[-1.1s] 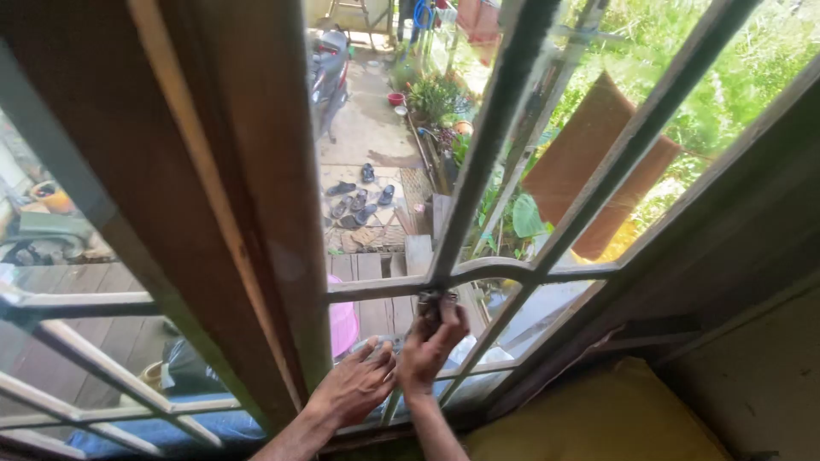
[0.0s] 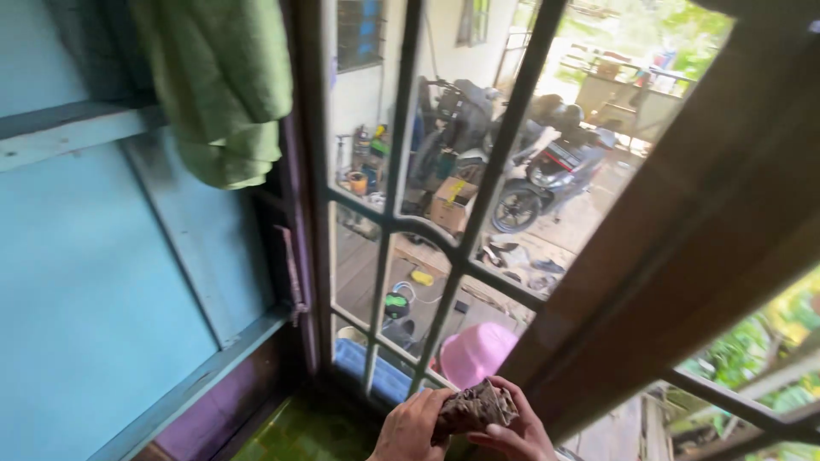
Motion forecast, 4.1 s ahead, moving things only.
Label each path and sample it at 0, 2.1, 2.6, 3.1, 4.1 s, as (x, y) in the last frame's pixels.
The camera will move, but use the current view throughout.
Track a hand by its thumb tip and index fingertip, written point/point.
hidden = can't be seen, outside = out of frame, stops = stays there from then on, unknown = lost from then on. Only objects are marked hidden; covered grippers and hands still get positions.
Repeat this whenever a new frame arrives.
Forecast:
brown leopard-print cloth: (477, 408) outside hidden hidden hidden
left hand: (438, 438)/(451, 390) outside unknown

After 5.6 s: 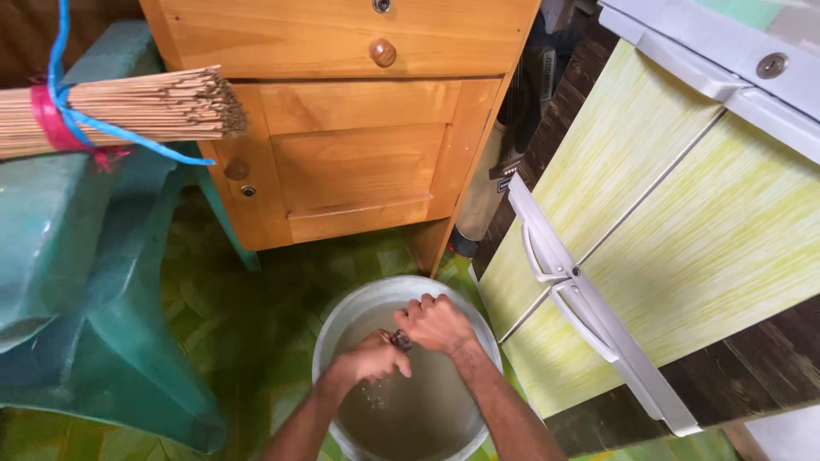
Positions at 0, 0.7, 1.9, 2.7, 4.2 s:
brown leopard-print cloth: (400, 339) (410, 360) (434, 347) (401, 349) (432, 367)
left hand: (402, 371)/(393, 367) (374, 394)/(376, 383) (415, 359)/(420, 303) (384, 356)/(384, 345) (419, 347)/(429, 333)
right hand: (412, 323)/(416, 316) (414, 385)/(432, 367) (436, 341)/(426, 348) (407, 364)/(413, 359) (418, 367)/(421, 371)

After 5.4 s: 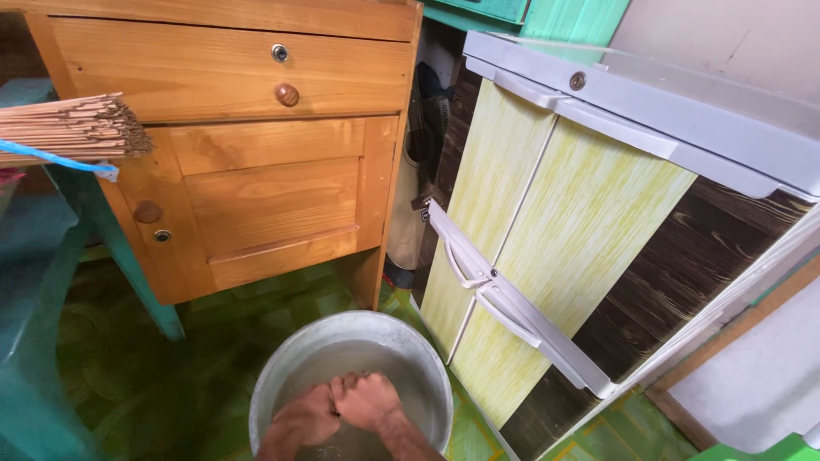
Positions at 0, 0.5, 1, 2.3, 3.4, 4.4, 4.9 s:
brown leopard-print cloth: (336, 403) (346, 378) (366, 363) (346, 369) (346, 367) (367, 351) (400, 304)
left hand: (332, 417)/(336, 408) (333, 378)/(341, 342) (358, 380)/(377, 358) (332, 389)/(335, 374) (369, 375)/(364, 381) (370, 358)/(361, 348) (396, 293)/(393, 290)
right hand: (342, 397)/(349, 388) (351, 393)/(358, 386) (366, 400)/(375, 403) (359, 362)/(361, 356) (356, 337)/(359, 335) (384, 334)/(383, 322) (433, 277)/(418, 282)

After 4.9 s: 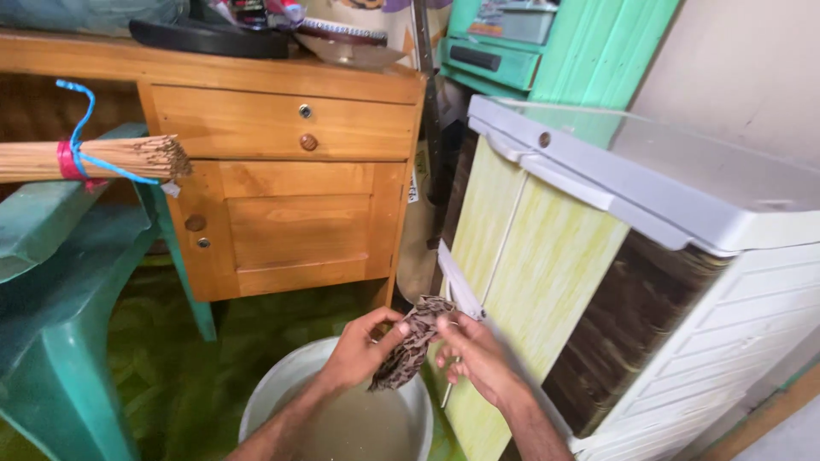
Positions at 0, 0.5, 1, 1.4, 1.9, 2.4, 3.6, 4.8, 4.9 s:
brown leopard-print cloth: (410, 341) (451, 339) (535, 335) (596, 288) (601, 263) (506, 213) (472, 294) (494, 332) (494, 336)
left hand: (408, 330)/(407, 327) (461, 345)/(467, 322) (533, 329)/(532, 314) (570, 302)/(561, 278) (520, 283)/(503, 253) (499, 290)/(495, 266) (435, 300)/(435, 285) (468, 339)/(466, 319) (474, 335)/(466, 319)
right hand: (441, 319)/(430, 323) (460, 326)/(472, 320) (548, 334)/(585, 322) (563, 332)/(566, 300) (538, 296)/(552, 256) (493, 271)/(483, 233) (443, 290)/(443, 268) (478, 370)/(474, 347) (479, 380)/(476, 348)

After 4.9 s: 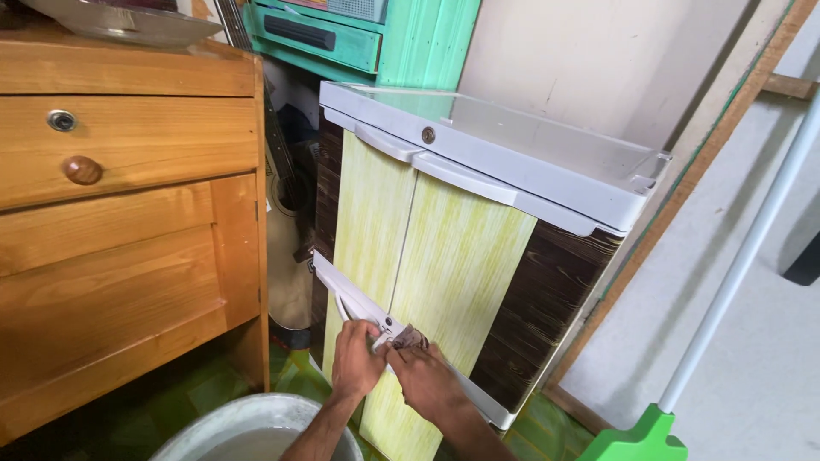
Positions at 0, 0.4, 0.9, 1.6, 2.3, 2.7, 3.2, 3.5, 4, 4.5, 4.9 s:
brown leopard-print cloth: (409, 341) (421, 352) (427, 352) (418, 366) (318, 236) (333, 268) (347, 297) (357, 309) (364, 330) (372, 356) (336, 297)
left hand: (386, 345)/(375, 332) (386, 339)/(378, 337) (389, 346)/(356, 333) (386, 348)/(358, 328) (319, 342)/(311, 335) (325, 343)/(317, 321) (333, 343)/(323, 325) (343, 339)/(335, 332) (330, 346)/(337, 338) (332, 354)/(337, 343) (339, 352)/(342, 343)
right hand: (406, 389)/(394, 359) (417, 390)/(409, 369) (417, 396)/(409, 376) (392, 347)/(394, 329) (318, 273)/(302, 251) (326, 295)/(305, 271) (329, 325)/(339, 297) (330, 318)/(341, 309) (354, 344)/(359, 331) (380, 375)/(389, 359) (343, 319)/(352, 292)

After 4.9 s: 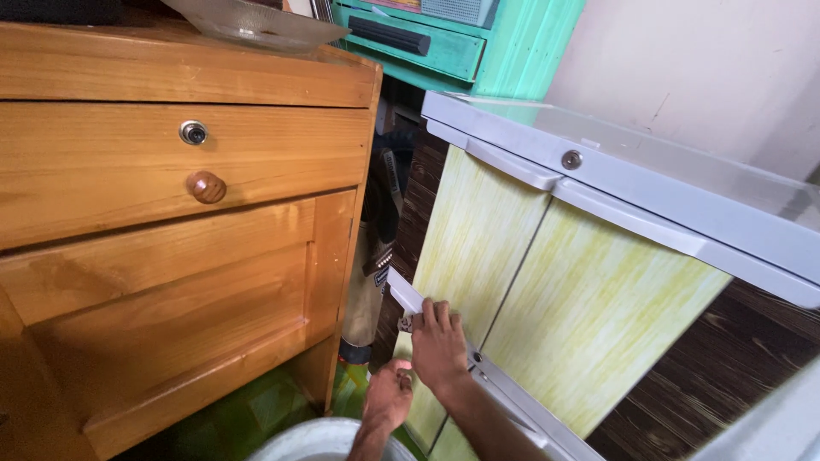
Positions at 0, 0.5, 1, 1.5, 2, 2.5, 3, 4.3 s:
brown leopard-print cloth: (409, 321) (414, 332) (420, 343) (416, 324) (413, 308) (395, 293) hidden (511, 429)
left hand: (405, 378)/(407, 367) (413, 378)/(408, 369) (413, 378)/(413, 370) (408, 370)/(413, 362) (393, 365)/(392, 361) (405, 371)/(400, 362) (414, 373)/(405, 362) outside
right hand: (417, 347)/(426, 317) (419, 335)/(429, 325) (417, 375)/(434, 345) (440, 377)/(444, 353) (382, 311)/(392, 307) (384, 311)/(376, 300) (398, 333)/(403, 317) outside/(507, 448)

